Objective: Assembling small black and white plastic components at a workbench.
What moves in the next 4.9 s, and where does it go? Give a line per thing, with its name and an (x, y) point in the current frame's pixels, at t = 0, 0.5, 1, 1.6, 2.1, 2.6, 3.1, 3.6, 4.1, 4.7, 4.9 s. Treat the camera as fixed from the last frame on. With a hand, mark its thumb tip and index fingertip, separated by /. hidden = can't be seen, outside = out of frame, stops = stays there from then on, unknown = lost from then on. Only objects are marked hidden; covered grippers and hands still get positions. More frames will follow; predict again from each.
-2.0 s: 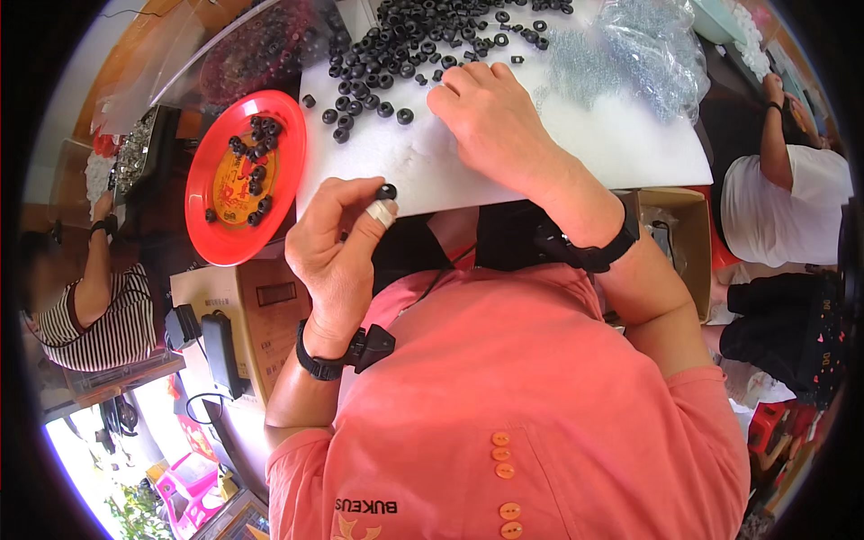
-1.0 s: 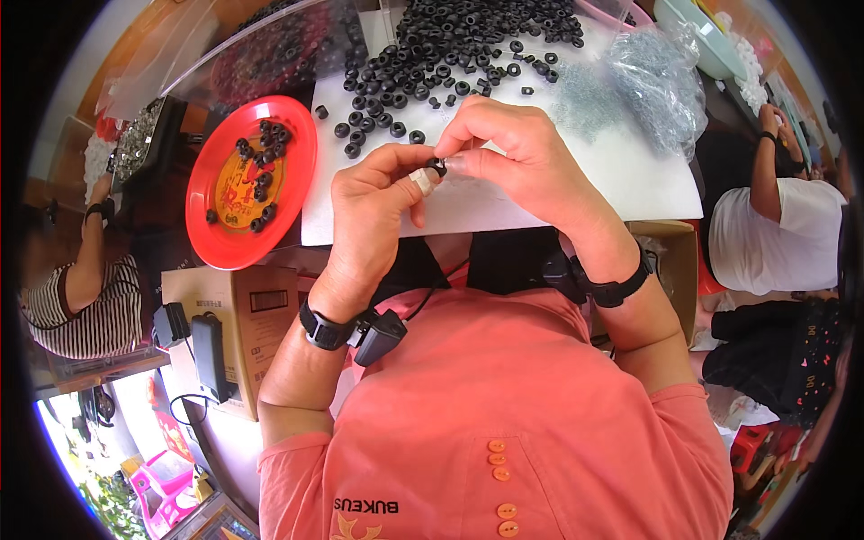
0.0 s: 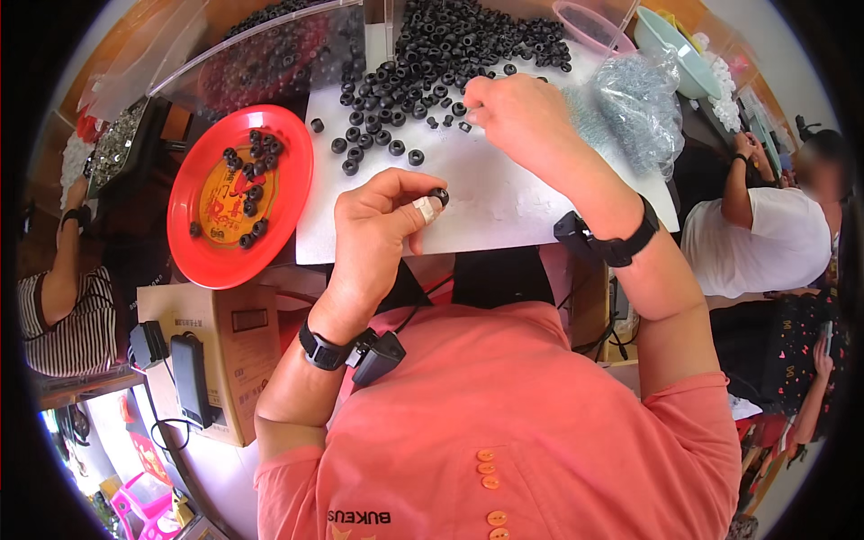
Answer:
round black plastic housing: (439, 197) (442, 196) (436, 194) (447, 188) (444, 183) (443, 186) (439, 186) (442, 185) (437, 183) (449, 189) (452, 210)
small black plastic plunger: (464, 126) hidden hidden (476, 174) (462, 166) (450, 175) (444, 174) (451, 175) (444, 176) (456, 185) hidden
left hand: (433, 203)/(440, 188) (438, 203)/(442, 186) (433, 202)/(440, 182) (440, 192)/(449, 176) (439, 186)/(442, 175) (438, 187)/(439, 176) (433, 187)/(434, 176) (434, 187)/(433, 176) (429, 185)/(430, 176) (440, 191)/(450, 197) (441, 200)/(448, 209)
right hand: (484, 117)/(480, 112) (470, 129)/(468, 119) (490, 174)/(487, 167) (487, 177)/(489, 168) (468, 168)/(475, 158) (456, 175)/(455, 171) (450, 173)/(446, 168) (462, 173)/(456, 167) (459, 184)/(457, 177) (441, 193)/(464, 187) (433, 209)/(458, 206)

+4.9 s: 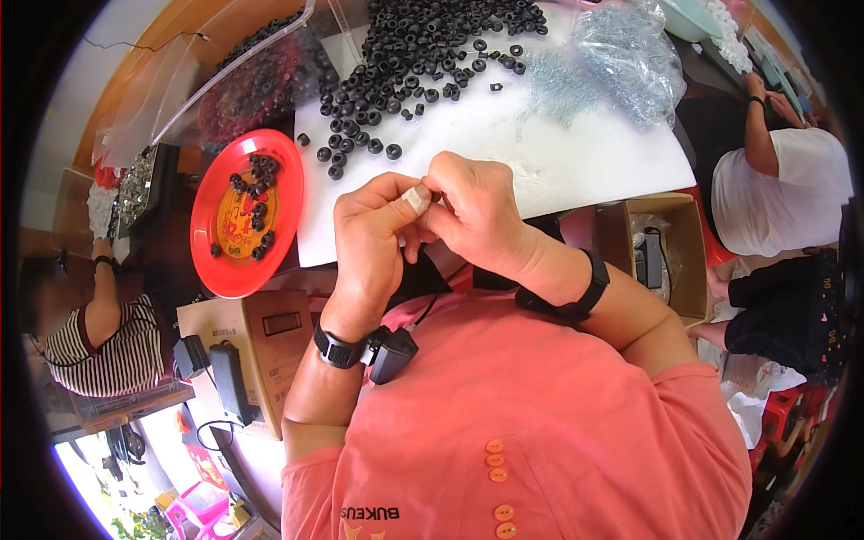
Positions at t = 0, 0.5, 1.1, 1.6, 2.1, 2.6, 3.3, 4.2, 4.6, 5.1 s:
round black plastic housing: (393, 151) (393, 151) (382, 157) (374, 162) (396, 163) (398, 158) (386, 186) (393, 152) (420, 162) (422, 158)
small black plastic plunger: hidden hidden (388, 140) (388, 140) (388, 140) (388, 140) (388, 140) (427, 143) (445, 144) (425, 145)
small metal spring: hidden hidden hidden hidden (408, 135) (409, 154) (391, 183) (397, 150) (422, 160) hidden
left hand: (421, 188)/(433, 196) (277, 191)/(267, 180) (394, 156)/(386, 151) (379, 169)/(372, 164) (393, 164)/(394, 149) (393, 160)/(399, 146) (376, 187)/(389, 175) (387, 156)/(397, 140) (410, 164)/(423, 147) (414, 163)/(421, 149)
right hand: (418, 198)/(439, 191) (440, 123)/(429, 115) (413, 132)/(412, 127) (415, 136)/(404, 130) (413, 137)/(409, 129) (423, 150)/(417, 145) (406, 145)/(409, 139) (459, 140)/(454, 133) (461, 141)/(451, 129) (434, 141)/(436, 134)

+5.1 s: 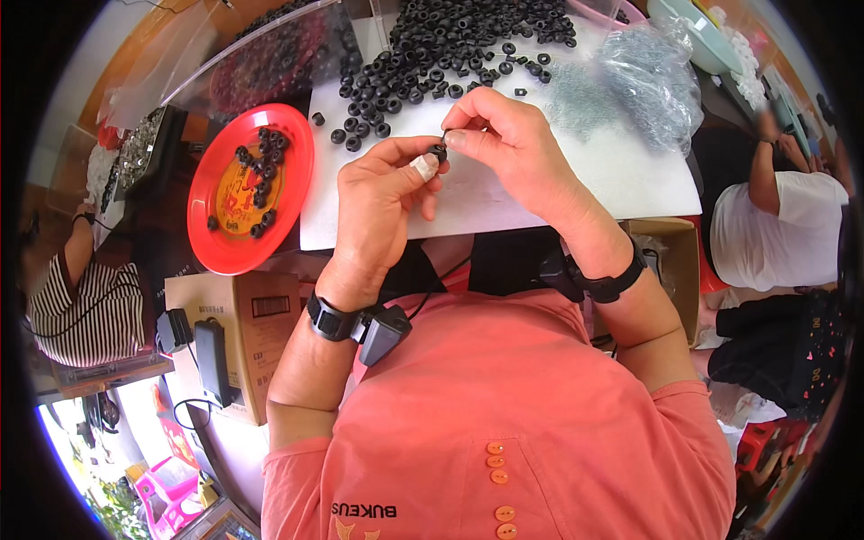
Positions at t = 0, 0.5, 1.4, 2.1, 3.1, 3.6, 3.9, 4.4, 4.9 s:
round black plastic housing: (439, 153) (437, 159) (433, 163) (436, 166) (437, 168) (434, 167) (435, 166) (456, 180) hidden
small black plastic plunger: (444, 139) (438, 150) (439, 153) (440, 158) (440, 161) (448, 165) (452, 168) (459, 172) hidden
left hand: (430, 156)/(438, 144) (433, 161)/(437, 149) (426, 163)/(429, 152) (431, 162)/(434, 151) (433, 168)/(431, 158) (426, 163)/(428, 154) (424, 162)/(429, 149) (453, 175)/(456, 189) (349, 162)/(359, 167)
right hand: (453, 137)/(455, 130) (444, 147)/(453, 144) (453, 155)/(457, 149) (447, 162)/(460, 156) (441, 173)/(458, 164) (449, 179)/(452, 168) (436, 170)/(448, 161) (451, 189)/(467, 166) (471, 191)/(489, 166)

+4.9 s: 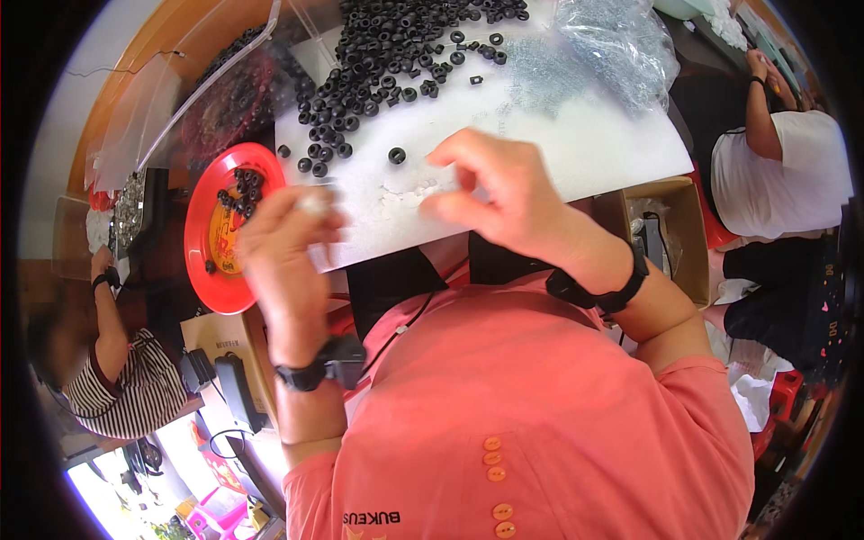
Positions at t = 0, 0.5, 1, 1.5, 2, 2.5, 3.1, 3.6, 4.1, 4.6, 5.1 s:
round black plastic housing: (397, 155) (397, 155) (397, 155) (397, 155) (399, 152) (421, 164) (422, 167) (424, 168) (422, 168) stops
small black plastic plunger: (477, 80) (477, 80) (477, 80) (477, 80) (477, 80) (477, 80) (477, 80) (470, 103) (462, 128) (455, 153) (452, 156)
small metal spring: hidden (519, 99) (480, 121) (466, 132) (449, 147) (431, 150) (425, 164) (428, 166) (426, 166) stops
left hand: (314, 193)/(326, 193) (422, 145)/(424, 127) (464, 127)/(467, 125) (356, 168)/(352, 154) (388, 163)/(395, 148) (426, 175)/(429, 156) stops
right hand: (439, 195)/(452, 167) (523, 105)/(534, 102) (488, 128)/(489, 119) (476, 134)/(474, 129) (458, 149)/(459, 143) (440, 155)/(446, 149) (460, 153)/(454, 142) (494, 85)/(480, 77) (495, 81)/(484, 72) (470, 154)/(457, 146) (464, 156)/(456, 148)

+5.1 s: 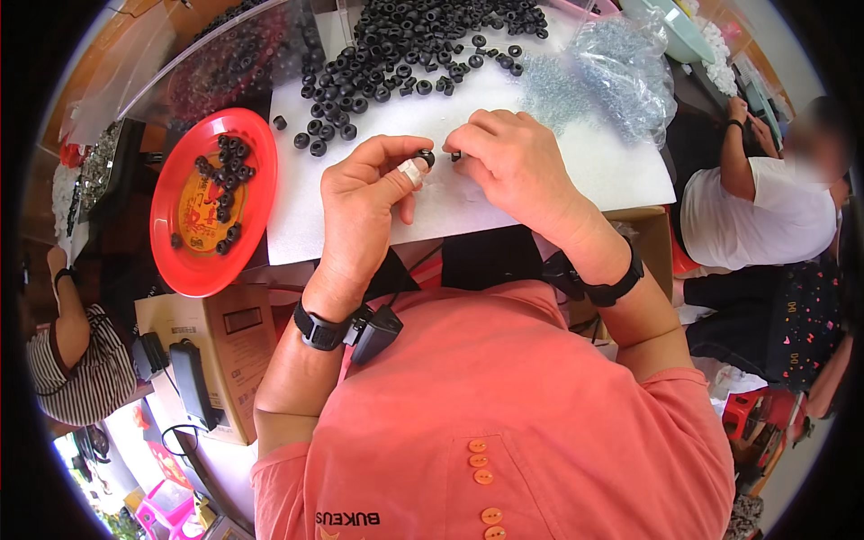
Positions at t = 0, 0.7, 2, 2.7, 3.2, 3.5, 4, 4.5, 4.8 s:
small black plastic plunger: (456, 155) hidden (430, 148) (427, 149) (423, 150) (421, 152) (423, 153) (429, 155) (428, 161)
left hand: (421, 163)/(428, 145) (419, 166)/(428, 150) (421, 164)/(422, 149) (417, 160)/(421, 150) (412, 161)/(416, 150) (413, 161)/(416, 151) (415, 163)/(419, 154) (422, 164)/(433, 167) (424, 165)/(429, 175)
right hand: (469, 157)/(463, 148) (471, 147)/(469, 141) (445, 156)/(447, 145) (441, 158)/(443, 151) (433, 165)/(440, 153) (428, 165)/(441, 157) (436, 175)/(437, 155) (433, 167)/(447, 155) (427, 175)/(445, 160)

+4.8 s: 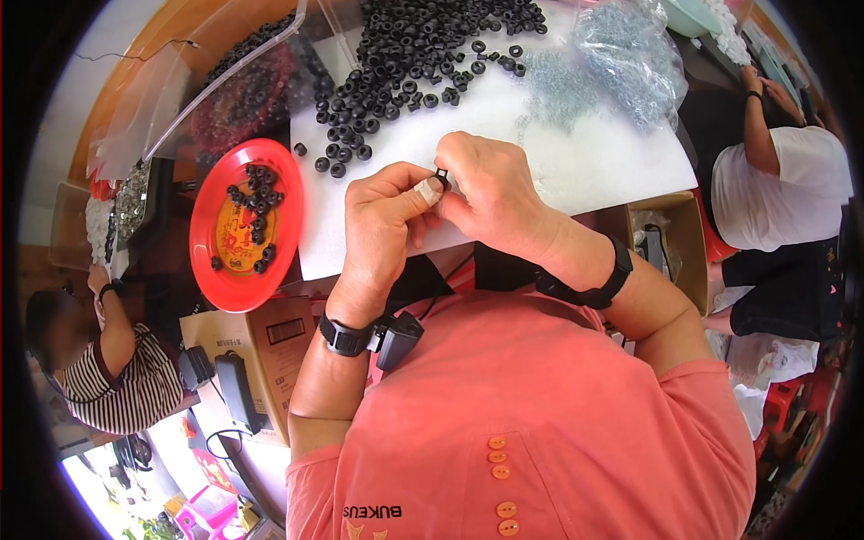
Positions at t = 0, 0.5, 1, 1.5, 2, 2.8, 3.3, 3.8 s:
round black plastic housing: (440, 182) (442, 190) (443, 183) (444, 190) (437, 187) (435, 185) (433, 182) (419, 180)
left hand: (437, 177)/(444, 186) (440, 184)/(444, 195) (437, 185)/(449, 187) (441, 192)/(444, 182) (434, 189)/(436, 180) (430, 187)/(431, 178) (427, 183)/(428, 172) (414, 177)/(418, 169)
right hand: (441, 186)/(455, 171) (435, 196)/(450, 178) (442, 191)/(462, 171) (446, 193)/(461, 178) (458, 179)/(456, 172) (446, 189)/(459, 179) (438, 187)/(453, 176) (435, 198)/(446, 185)

